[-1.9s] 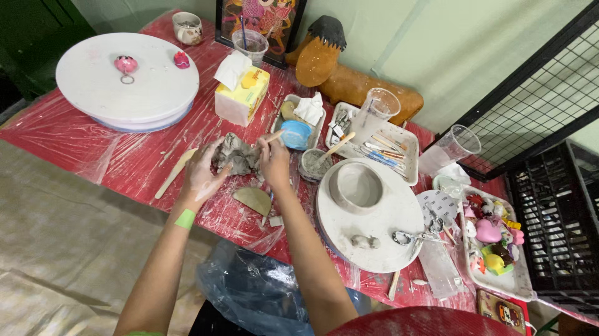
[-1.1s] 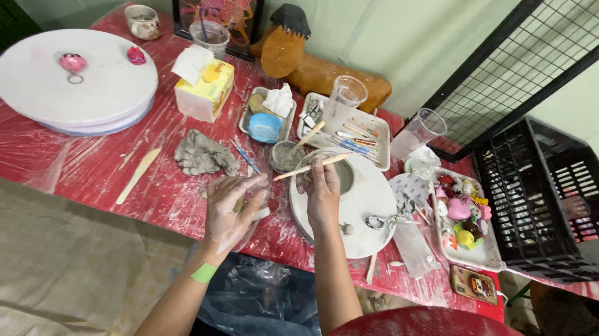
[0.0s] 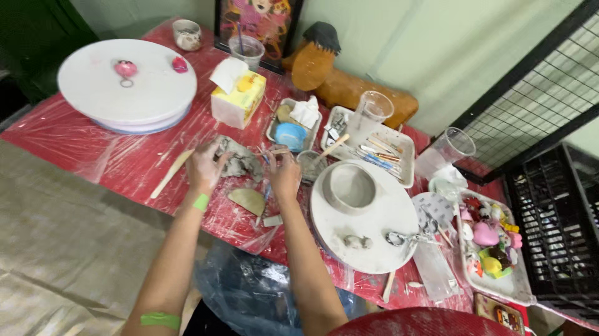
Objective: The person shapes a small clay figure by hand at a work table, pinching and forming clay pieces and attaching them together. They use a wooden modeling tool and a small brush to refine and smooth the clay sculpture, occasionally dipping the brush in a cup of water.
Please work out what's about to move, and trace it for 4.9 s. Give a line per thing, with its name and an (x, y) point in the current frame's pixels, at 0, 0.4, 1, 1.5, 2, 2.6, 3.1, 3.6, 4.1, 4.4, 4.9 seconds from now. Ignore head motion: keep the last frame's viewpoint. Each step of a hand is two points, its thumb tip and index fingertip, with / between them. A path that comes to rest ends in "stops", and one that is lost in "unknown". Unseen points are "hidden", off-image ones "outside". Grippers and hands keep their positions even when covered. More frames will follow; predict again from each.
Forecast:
wooden modeling tool: (274, 152) (311, 188) (394, 293) (391, 294) (390, 291) (397, 316) outside outside outside outside outside
small gray clay figure: (357, 242) (357, 242) (357, 251) (351, 250) (349, 249) (336, 247) (334, 271) (335, 275) (333, 276) (336, 287) (334, 287)
left hand: (237, 144)/(222, 125) (247, 170)/(219, 140) (356, 262)/(362, 237) (339, 256)/(354, 231) (334, 250)/(350, 238) (333, 260)/(336, 241) (334, 283)/(336, 260) (339, 285)/(338, 263) (334, 284)/(339, 263) (336, 289)/(344, 272) (334, 292)/(342, 271)
right hand: (263, 143)/(268, 142) (299, 179)/(306, 180) (391, 285)/(385, 278) (389, 283)/(383, 276) (385, 281)/(382, 276) (385, 298)/(386, 293) (354, 314)/(361, 316) (346, 313)/(355, 315) (357, 320)/(363, 318) (355, 318)/(362, 316) (372, 315)/(373, 305)

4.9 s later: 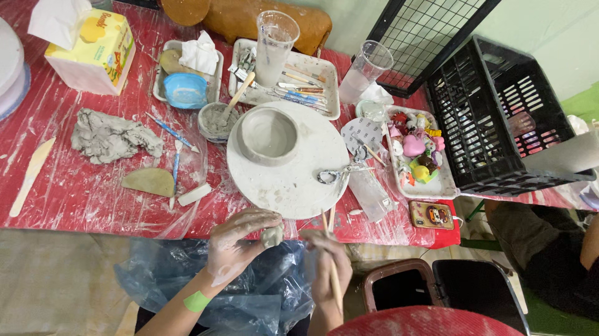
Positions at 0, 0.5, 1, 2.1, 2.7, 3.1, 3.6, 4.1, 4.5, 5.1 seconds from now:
wooden modeling tool: (332, 264) (320, 249) (319, 248) (330, 253) (314, 271) (326, 270) (325, 261) (338, 264) (323, 267) (324, 255)
small gray clay figure: (271, 236) (277, 246) (278, 248) (280, 232) (273, 226) (272, 227) (276, 243) (281, 244) stops
left hand: (274, 240)/(275, 219) (281, 246)/(278, 228) (281, 249)/(277, 231) (285, 252)/(281, 227) (282, 246)/(274, 221) (280, 241)/(273, 221) (280, 257)/(284, 220) (280, 264)/(290, 220) (280, 267)/(292, 224) (282, 261)/(290, 218)
right hand: (318, 248)/(316, 239) (291, 245)/(305, 236) (291, 246)/(304, 236) (308, 240)/(315, 233) (308, 266)/(304, 249) (321, 263)/(314, 252) (304, 252)/(313, 246) (309, 258)/(322, 252) (289, 258)/(312, 255) (295, 250)/(314, 241)

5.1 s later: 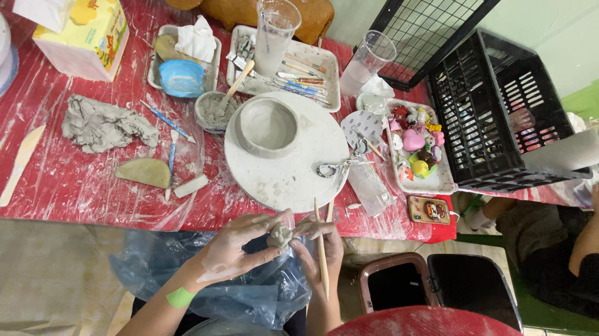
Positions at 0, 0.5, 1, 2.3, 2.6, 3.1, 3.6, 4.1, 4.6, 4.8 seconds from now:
wooden modeling tool: (321, 249) (305, 272) (326, 251) (326, 214) (327, 212) (325, 210) (324, 213) (318, 217) (340, 240) (335, 246)
small gray clay figure: (279, 235) (281, 226) (275, 218) (282, 196) (282, 192) (283, 192) (285, 193) (287, 204) (281, 213) (283, 216)
left hand: (279, 254)/(287, 212) (284, 241)/(284, 206) (279, 230)/(267, 186) (292, 206)/(293, 186) (285, 208)/(279, 165) (267, 204)/(266, 191) (283, 204)/(273, 160) (288, 214)/(284, 192) (285, 221)/(279, 194) (286, 224)/(280, 199)
right hand: (292, 243)/(311, 235) (292, 255)/(301, 253) (309, 233)/(322, 231) (311, 207)/(319, 200) (313, 205)/(323, 201) (314, 203)/(319, 200) (307, 207)/(317, 193) (296, 208)/(305, 197) (326, 232)/(320, 229) (314, 236)/(317, 232)

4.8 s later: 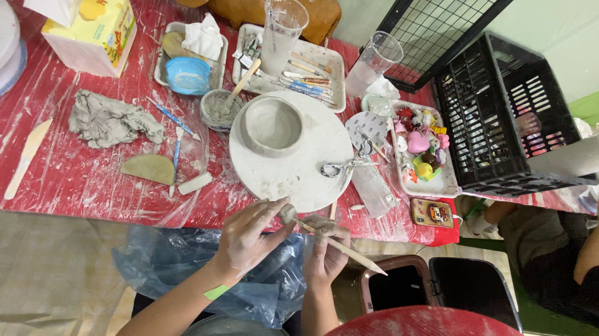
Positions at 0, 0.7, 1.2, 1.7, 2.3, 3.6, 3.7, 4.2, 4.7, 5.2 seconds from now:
wooden modeling tool: (339, 246) (339, 243) (349, 239) (354, 226) (349, 232) (323, 247) (324, 246) (320, 254) stops
small gray clay figure: (286, 215) (288, 219) (287, 219) (288, 205) (288, 206) (277, 222) stops
left hand: (290, 223)/(284, 198) (290, 227)/(284, 202) (290, 227)/(284, 204) (283, 231)/(297, 218) (285, 231)/(299, 219) (287, 244)/(296, 235) (286, 245)/(296, 236) (282, 233)/(289, 233) stops
right hand: (318, 236)/(321, 232) (319, 234)/(322, 230) (332, 230)/(332, 226) (331, 225)/(328, 224) (332, 231)/(328, 227) (302, 234)/(314, 224) (305, 228)/(314, 222) (298, 240)/(310, 233) (300, 234)/(314, 231) (297, 239)/(317, 239)

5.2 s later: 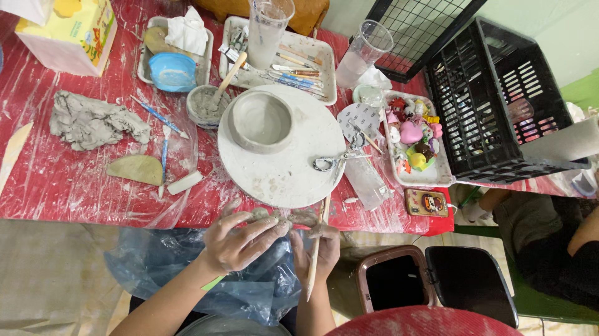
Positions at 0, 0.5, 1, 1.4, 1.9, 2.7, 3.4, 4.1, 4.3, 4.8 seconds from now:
wooden modeling tool: (315, 249) (316, 243) (312, 245) (306, 213) (298, 175) stops
small gray clay figure: (270, 217) (270, 219) (268, 217) (250, 210) (242, 213) (260, 184) (267, 184) stops
metal scissors: (341, 157) (341, 157) (341, 157) (341, 157) (341, 157) (343, 161) (366, 190) (301, 225) (295, 220) (317, 219)
left hand: (276, 231)/(284, 228) (276, 228)/(288, 229) (271, 225)/(282, 228) (258, 214)/(254, 211) (248, 211)/(244, 207) (264, 193)/(264, 171) (279, 206)/(275, 171) (289, 285)/(307, 227) (290, 249)/(298, 240) (299, 243)/(309, 208)
right hand: (292, 233)/(313, 233) (292, 232)/(308, 222) (293, 230)/(303, 217) (320, 183)/(313, 162) (341, 152)/(356, 137) (339, 161)/(347, 134) (367, 198)/(372, 191) (285, 262)/(289, 263) (282, 270)/(282, 262) (303, 251)/(318, 203)

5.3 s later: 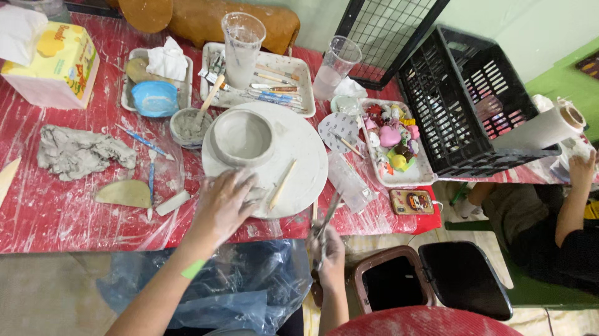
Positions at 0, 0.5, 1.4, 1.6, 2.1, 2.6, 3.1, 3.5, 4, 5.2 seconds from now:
small gray clay figure: (252, 194) (258, 216) (257, 217) (257, 218) (253, 215) (249, 213) (256, 224) stops
metal scissors: (324, 233) (288, 251) (287, 248) (286, 248) (298, 248) (312, 173) stops
left hand: (257, 203)/(256, 177) (259, 229)/(269, 205) (260, 232)/(271, 208) (259, 232)/(271, 208) (257, 229)/(268, 205) (251, 223)/(260, 200) (259, 236)/(268, 213) (261, 235)/(269, 210) stops
right hand: (310, 240)/(313, 224) (281, 266)/(288, 244) (281, 268)/(289, 246) (282, 268)/(290, 246) (301, 270)/(304, 241) (318, 189)/(325, 174) (278, 224)/(281, 215) (279, 225)/(282, 214) (279, 221)/(280, 215) (281, 235)/(283, 226)

